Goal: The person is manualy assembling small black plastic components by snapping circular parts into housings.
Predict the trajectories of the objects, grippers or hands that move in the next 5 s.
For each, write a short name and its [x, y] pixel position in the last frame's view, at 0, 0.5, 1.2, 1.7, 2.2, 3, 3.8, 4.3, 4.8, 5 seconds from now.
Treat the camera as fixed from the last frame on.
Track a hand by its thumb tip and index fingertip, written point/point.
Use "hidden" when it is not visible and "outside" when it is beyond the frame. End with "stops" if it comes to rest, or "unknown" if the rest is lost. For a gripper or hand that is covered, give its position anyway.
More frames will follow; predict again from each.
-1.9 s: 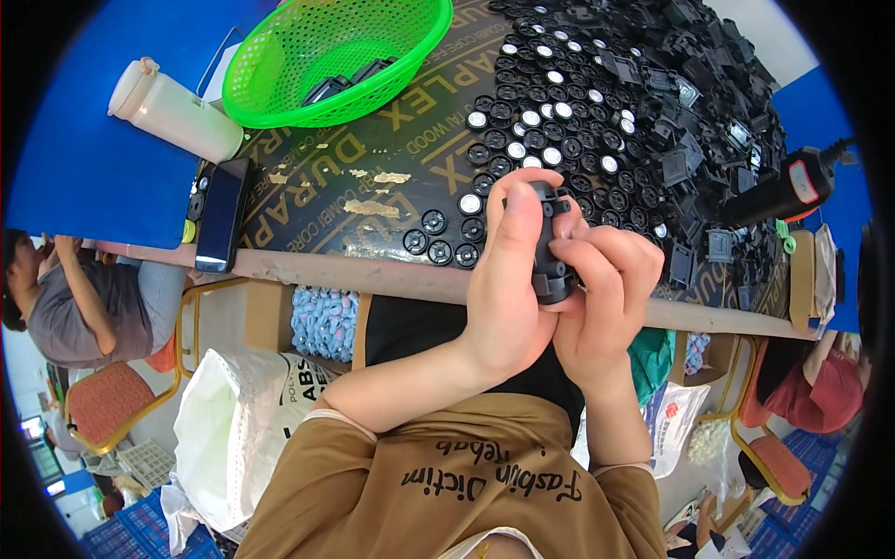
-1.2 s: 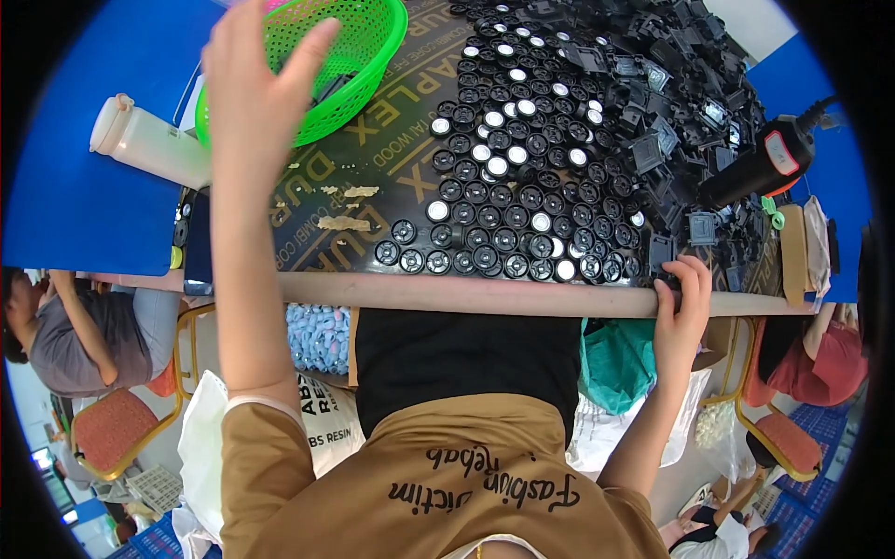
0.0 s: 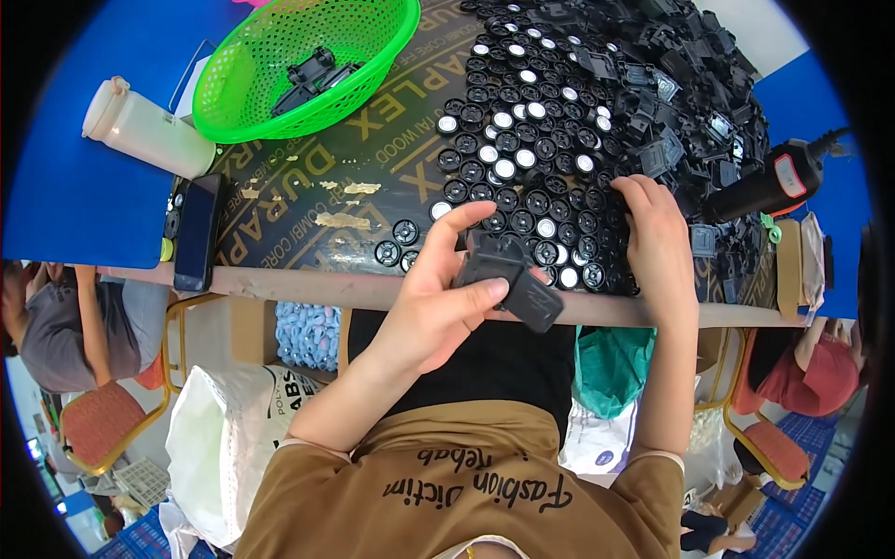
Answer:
black plastic housing: [506, 279] [515, 260] [499, 300] [519, 317] [533, 329] [489, 231] [507, 267] hidden hidden hidden
black plastic housing: hidden hidden hidden hidden hidden hidden hidden [649, 157] [514, 272] [494, 261]
black and silver wheel: hidden [654, 182] [558, 302] [546, 325] [527, 271] [492, 187] [497, 221] hidden hidden hidden
black and silver wheel: hidden hidden [587, 287] [588, 292] [578, 290] [526, 302] [515, 312] hidden hidden hidden
left hand: [504, 280]/[503, 212] [474, 227]/[525, 210] [525, 307]/[508, 274] [525, 309]/[519, 287] [526, 319]/[532, 296] [446, 166]/[506, 176] [448, 221]/[500, 200] [339, 20]/outside [499, 283]/[534, 257] [494, 286]/[515, 236]
right hand: [643, 216]/[624, 183] [658, 198]/[645, 159] [554, 319]/[557, 272] [540, 345]/[548, 306] [533, 334]/[552, 280] [519, 311]/[526, 286] [510, 307]/[550, 290] [643, 158]/[665, 130] [556, 294]/[561, 239] [633, 198]/[612, 173]

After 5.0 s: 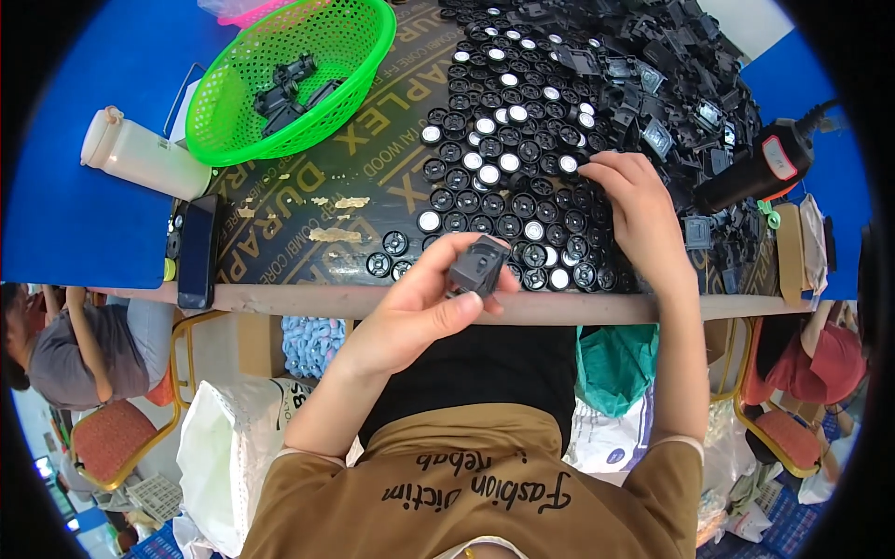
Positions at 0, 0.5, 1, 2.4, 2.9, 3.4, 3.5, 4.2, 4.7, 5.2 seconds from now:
black plastic housing: [478, 267] [496, 266] [519, 307] [504, 253] [503, 261] hidden hidden hidden hidden hidden
black plastic housing: [696, 232] [696, 232] [696, 232] [696, 232] [696, 232] [691, 229] [700, 236] [493, 269] [507, 298] [529, 331]
black and silver wheel: hidden [624, 176] [545, 312] [504, 207] [491, 217] hidden hidden hidden hidden hidden
black and silver wheel: hidden hidden hidden hidden hidden hidden hidden hidden [557, 296] [553, 326]
left hand: [476, 292]/[500, 241] [506, 295]/[510, 231] [534, 341]/[534, 259] [461, 198]/[514, 199] [453, 230]/[503, 200] [325, 48]/[301, 1] [417, 148]/[419, 115] [495, 276]/[515, 218] [531, 332]/[532, 243] [538, 350]/[560, 277]
right hand: [622, 193]/[598, 170] [646, 184]/[620, 150] [553, 318]/[557, 271] [509, 315]/[511, 302] [508, 292]/[528, 271] [688, 241]/[699, 211] [695, 247]/[714, 220] [605, 199]/[587, 178] [565, 309]/[555, 263] [555, 333]/[565, 286]

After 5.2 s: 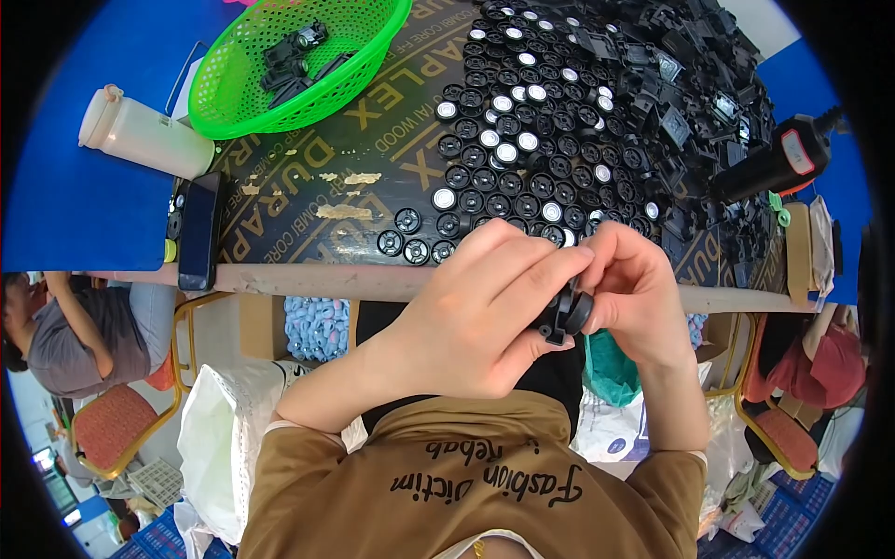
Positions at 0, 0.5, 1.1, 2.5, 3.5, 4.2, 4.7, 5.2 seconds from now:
black plastic housing: [557, 316] [557, 275] [507, 226] hidden hidden hidden hidden hidden
black plastic housing: hidden hidden hidden [681, 232] [486, 270] [543, 292] [550, 279] [522, 306]
black and silver wheel: [576, 312] [565, 276] [512, 181] hidden hidden hidden hidden hidden
black and silver wheel: hidden hidden hidden hidden hidden [605, 293] [577, 318] [577, 308]
left hand: [559, 336]/[587, 261] [548, 316]/[572, 214] [472, 163]/[531, 175] [371, 27]/outside [513, 297]/[493, 243] [537, 300]/[534, 222] [558, 319]/[507, 183] [563, 362]/[561, 207]
right hand: [578, 319]/[589, 271] [584, 266]/[589, 253] [678, 222]/[677, 187] [695, 270]/[689, 234] [656, 256]/[650, 225] [607, 317]/[597, 265] [571, 308]/[580, 294] [555, 317]/[569, 279]

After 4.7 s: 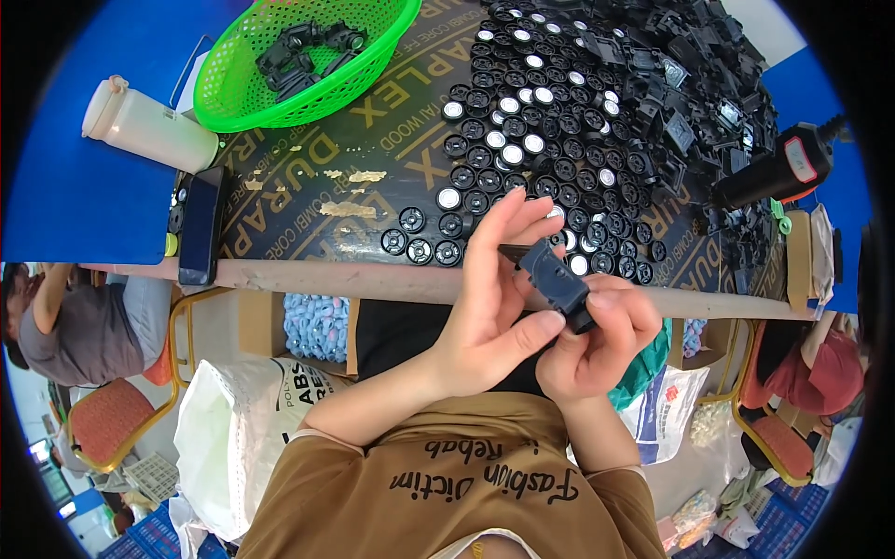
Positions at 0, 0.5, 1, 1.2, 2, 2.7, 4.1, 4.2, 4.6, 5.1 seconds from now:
black plastic housing: [554, 281] [526, 307] [537, 292] [534, 285] [548, 336] [508, 241] [526, 258] [521, 258] [540, 243] [549, 242]
black and silver wheel: [580, 320] [580, 311] [607, 299] [613, 288] [565, 324] [519, 200] [517, 204] [507, 206] [521, 196] [521, 214]
black and silver wheel: hidden hidden hidden hidden hidden [665, 257] [534, 311] [532, 311] [563, 284] [580, 283]
left hand: [562, 321]/[513, 184] [566, 364]/[566, 209] [538, 313]/[558, 246] [536, 327]/[551, 231] [545, 346]/[570, 277] [484, 180]/[535, 187] [463, 192]/[531, 187] [462, 200]/[522, 185] [451, 198]/[525, 173] [508, 273]/[521, 175]
right hand: [574, 311]/[584, 297] [558, 319]/[573, 281] [621, 324]/[623, 273] [633, 283]/[610, 263] [569, 317]/[562, 268] [678, 268]/[670, 245] [532, 308]/[547, 283] [532, 298]/[543, 269] [555, 294]/[568, 252] [583, 275]/[576, 249]

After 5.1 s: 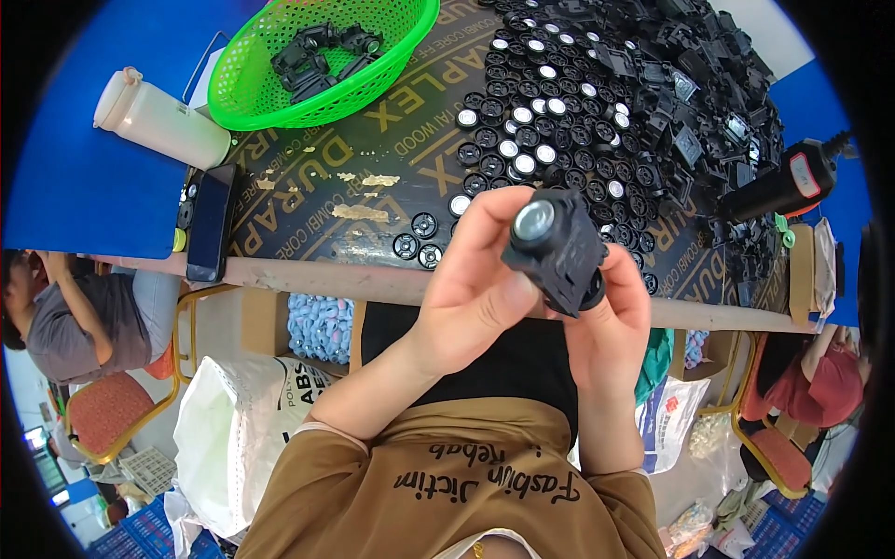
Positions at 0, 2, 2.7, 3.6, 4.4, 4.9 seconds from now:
black plastic housing: [559, 252] [515, 254] [520, 276] [515, 299] [498, 285] [499, 245]
black and silver wheel: [534, 224] [503, 223] [515, 254] [509, 249] [497, 230] [496, 195]
black and silver wheel: [589, 292] hidden hidden hidden hidden [503, 290]
left hand: [522, 282]/[535, 186] [534, 276]/[527, 204] [553, 300]/[505, 216] [501, 266]/[529, 229] [463, 204]/[517, 227] [441, 174]/[522, 180]
right hand: [591, 285]/[585, 259] [607, 301]/[603, 245] [548, 288]/[556, 286] [505, 313]/[533, 306] [529, 312]/[538, 308] [574, 268]/[577, 232]

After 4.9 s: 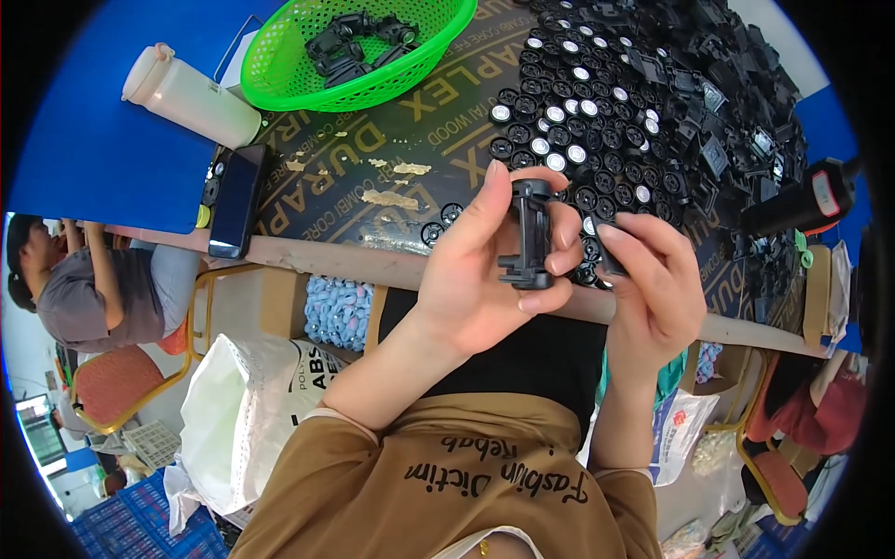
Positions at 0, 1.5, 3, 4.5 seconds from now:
black plastic housing: [530, 238] [553, 280] [555, 246] hidden
black and silver wheel: [530, 189] [554, 227] [562, 226] hidden
left hand: [478, 164]/[556, 176] [513, 225]/[574, 212] [586, 271]/[580, 211] [522, 269]/[548, 230]
right hand: [600, 267]/[606, 231] [569, 277]/[570, 261] [575, 262]/[604, 222] [678, 305]/[689, 281]

